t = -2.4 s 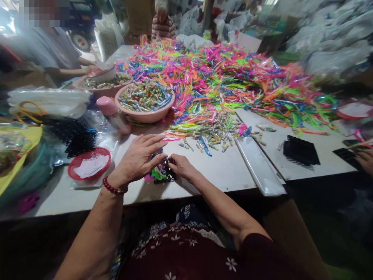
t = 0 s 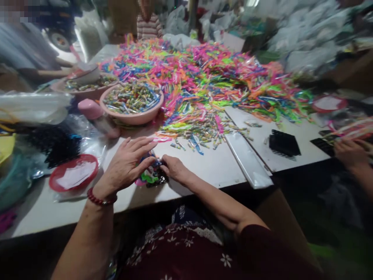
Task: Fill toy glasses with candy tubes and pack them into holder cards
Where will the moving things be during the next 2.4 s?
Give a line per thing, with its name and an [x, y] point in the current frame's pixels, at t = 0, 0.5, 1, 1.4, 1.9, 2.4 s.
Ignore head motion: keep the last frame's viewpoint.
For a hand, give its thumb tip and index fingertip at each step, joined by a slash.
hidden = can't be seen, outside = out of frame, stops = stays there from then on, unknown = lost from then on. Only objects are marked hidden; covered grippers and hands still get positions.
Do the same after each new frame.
pink toy glasses with candy tube: [219, 124] [222, 126] [221, 122] [172, 161] [148, 172] hidden
right hand: [163, 165]/[162, 163] [222, 134]/[223, 132] [217, 133]/[218, 133] [166, 166]/[168, 164] [163, 172]/[159, 169] [160, 171]/[159, 170]

